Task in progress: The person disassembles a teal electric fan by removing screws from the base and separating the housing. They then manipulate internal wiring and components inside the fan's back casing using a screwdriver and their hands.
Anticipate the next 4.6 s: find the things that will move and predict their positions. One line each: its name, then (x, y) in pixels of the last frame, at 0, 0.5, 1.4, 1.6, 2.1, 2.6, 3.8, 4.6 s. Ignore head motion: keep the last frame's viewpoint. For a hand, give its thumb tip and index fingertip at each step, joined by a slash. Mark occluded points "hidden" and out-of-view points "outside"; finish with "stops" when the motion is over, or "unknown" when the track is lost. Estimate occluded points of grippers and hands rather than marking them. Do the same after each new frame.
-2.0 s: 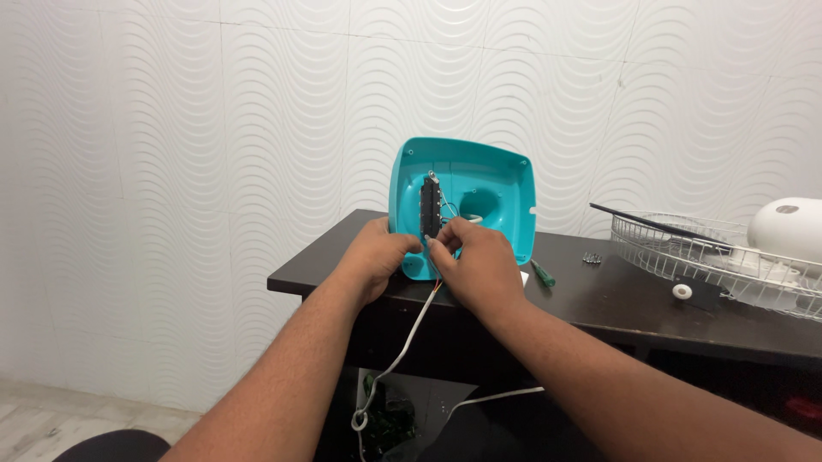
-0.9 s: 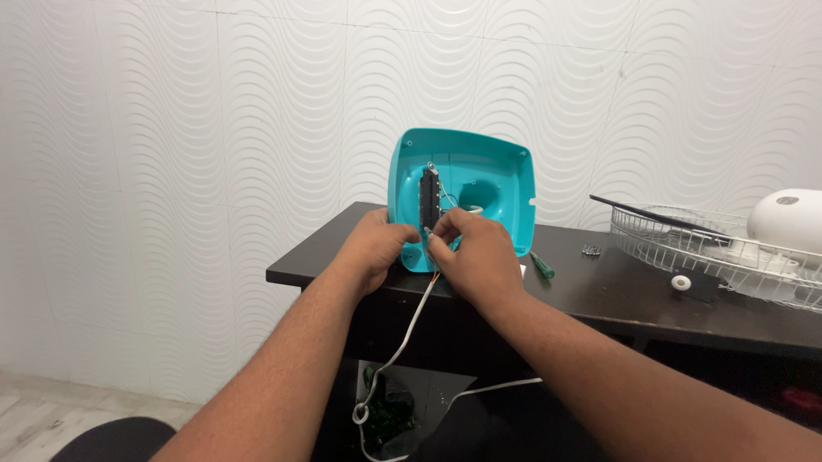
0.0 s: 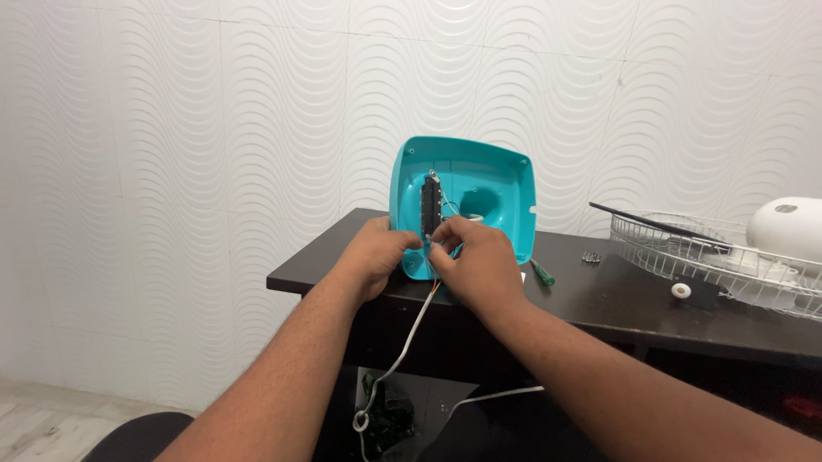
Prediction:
green-handled screwdriver: (542, 273) (542, 273) (542, 273) (542, 273) (542, 273) (542, 273) (484, 240) (488, 240)
left hand: (417, 242)/(425, 234) (418, 243)/(427, 234) (416, 245)/(424, 236) (416, 245)/(424, 236) (417, 244)/(423, 236) (417, 242)/(426, 234) (433, 237)/(427, 223) (432, 235)/(427, 223)
right hand: (434, 250)/(436, 244) (436, 248)/(438, 242) (435, 246)/(438, 243) (435, 248)/(441, 245) (436, 249)/(438, 242) (446, 226)/(448, 235) (479, 245)/(486, 236) (475, 234)/(479, 233)

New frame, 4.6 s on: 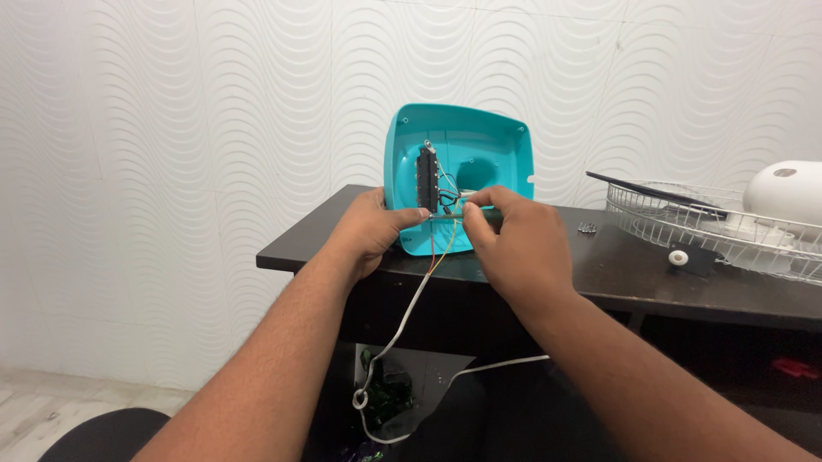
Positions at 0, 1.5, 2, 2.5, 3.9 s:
green-handled screwdriver: (483, 216) (477, 216) (474, 218) (467, 217) (454, 226)
left hand: (426, 212)/(420, 202) (424, 216)/(421, 204) (425, 215)/(421, 204) (425, 219)/(423, 205) (408, 227)/(415, 208)
right hand: (469, 209)/(473, 208) (461, 215)/(475, 217) (462, 217)/(468, 231) (454, 216)/(458, 217) (456, 220)/(446, 227)

